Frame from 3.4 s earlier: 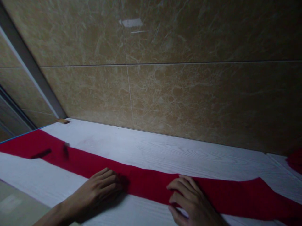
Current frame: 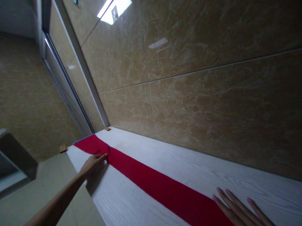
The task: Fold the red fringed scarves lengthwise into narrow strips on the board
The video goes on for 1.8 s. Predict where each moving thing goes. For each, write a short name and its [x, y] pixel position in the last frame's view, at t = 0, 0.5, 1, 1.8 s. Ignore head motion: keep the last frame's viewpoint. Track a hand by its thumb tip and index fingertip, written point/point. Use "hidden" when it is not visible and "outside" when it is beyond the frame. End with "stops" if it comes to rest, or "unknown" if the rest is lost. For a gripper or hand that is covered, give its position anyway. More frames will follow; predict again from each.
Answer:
red fringed scarf: [144, 178] [151, 185] [170, 197] hidden
left hand: [108, 154]/[104, 163] [107, 157]/[104, 161] [133, 180]/[134, 181] unknown

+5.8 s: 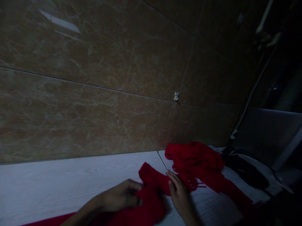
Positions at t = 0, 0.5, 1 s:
red fringed scarf: [146, 201] [73, 164] [136, 192]
right hand: [170, 181]/[164, 174] [165, 185]/[161, 175] [178, 185]/[173, 176]

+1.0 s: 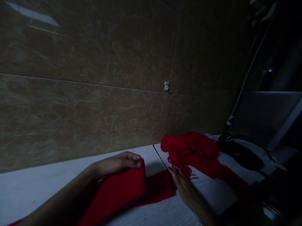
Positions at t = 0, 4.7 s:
red fringed scarf: [120, 190] outside

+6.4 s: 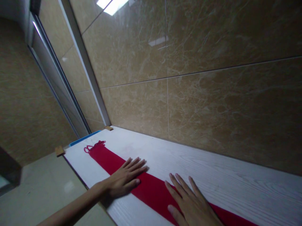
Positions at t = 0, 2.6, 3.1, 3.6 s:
red fringed scarf: [155, 191] [133, 167] [135, 175] [135, 175]
left hand: [140, 178]/[148, 165] [91, 122]/[96, 124] unknown

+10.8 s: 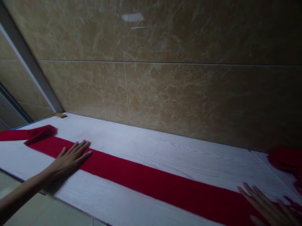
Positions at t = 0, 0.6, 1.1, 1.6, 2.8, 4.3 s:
left hand: [83, 160]/[90, 152] [82, 157]/[90, 154] [124, 151]/[125, 138] [208, 201]/[218, 177] [217, 191]/[228, 178] [194, 169]/[187, 172]

